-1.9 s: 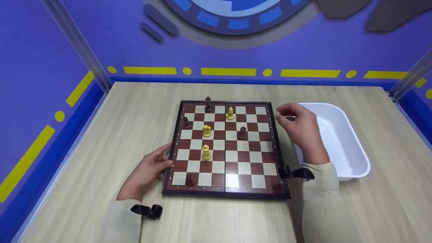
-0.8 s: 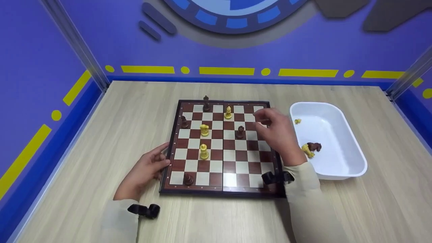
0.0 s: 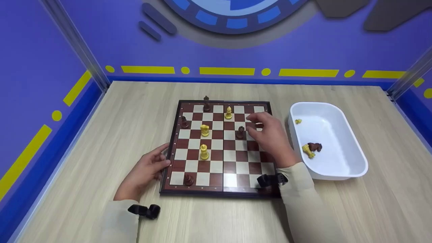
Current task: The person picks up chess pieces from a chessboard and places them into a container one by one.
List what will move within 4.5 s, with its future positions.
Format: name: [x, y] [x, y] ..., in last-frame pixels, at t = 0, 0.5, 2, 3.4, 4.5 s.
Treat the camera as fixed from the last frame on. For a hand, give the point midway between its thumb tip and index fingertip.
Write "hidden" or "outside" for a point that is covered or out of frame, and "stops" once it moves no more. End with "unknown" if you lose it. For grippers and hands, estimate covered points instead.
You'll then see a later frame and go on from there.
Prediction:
dark brown chess queen: [240, 133] [240, 133] [240, 133] [249, 127] [262, 127]
right hand: [249, 126] [243, 129] [242, 130] [252, 125] [264, 125]

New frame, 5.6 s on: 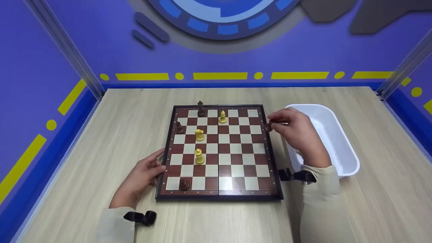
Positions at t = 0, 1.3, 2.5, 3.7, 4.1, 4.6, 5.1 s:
dark brown chess queen: [269, 126] [282, 124] [294, 125] [297, 127] [297, 128] stops
right hand: [272, 124] [286, 122] [298, 122] [301, 124] [300, 125] [300, 127] [298, 129]

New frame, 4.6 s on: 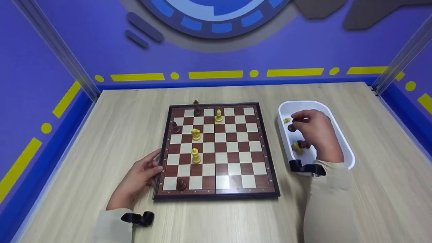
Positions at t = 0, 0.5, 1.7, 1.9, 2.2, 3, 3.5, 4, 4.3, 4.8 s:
dark brown chess queen: [292, 126] [292, 128] hidden hidden hidden [319, 132] stops
right hand: [295, 124] [294, 126] [293, 126] [290, 126] [284, 124] [271, 120] [258, 119] [240, 117] [232, 115] [227, 115]

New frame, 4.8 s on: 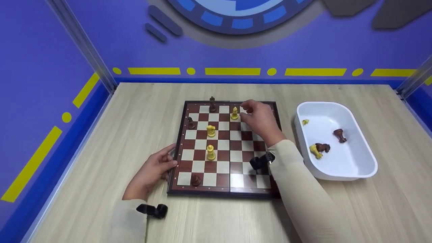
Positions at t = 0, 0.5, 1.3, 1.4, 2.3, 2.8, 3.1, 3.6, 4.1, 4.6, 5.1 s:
yellow chess bishop: [235, 113] [235, 113] [234, 115] [234, 115] [234, 113] [238, 113] [240, 115] [245, 120] [250, 124] [254, 125] [260, 125]
right hand: [244, 113] [238, 113] [235, 113] [235, 113] [236, 111] [239, 112] [242, 114] [248, 119] [252, 123] [257, 123] [262, 122]

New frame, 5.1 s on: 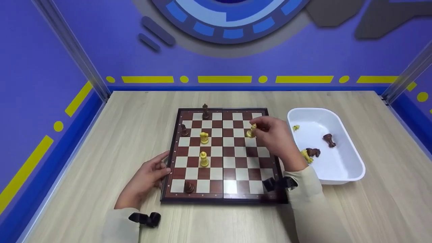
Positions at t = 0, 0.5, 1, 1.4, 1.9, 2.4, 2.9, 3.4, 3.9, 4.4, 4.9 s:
yellow chess bishop: [252, 131] [258, 132] [265, 133] [272, 131] [279, 128] [287, 127] [293, 126] [298, 126] [303, 128] [303, 130] [303, 133]
right hand: [254, 129] [259, 131] [267, 131] [273, 129] [281, 125] [288, 124] [295, 124] [300, 124] [304, 125] [306, 127] [304, 131]

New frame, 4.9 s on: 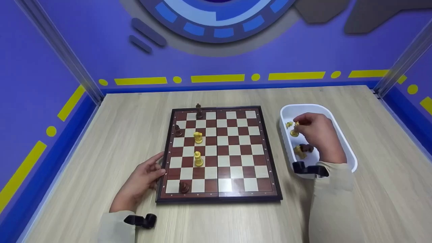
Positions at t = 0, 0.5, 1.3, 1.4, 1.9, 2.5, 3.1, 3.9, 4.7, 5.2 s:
yellow chess bishop: [295, 130] [294, 143] stops
right hand: [297, 128] [295, 131] [290, 129] [289, 129] [283, 128] [274, 129] [265, 133] [248, 140] [232, 144] [225, 145]

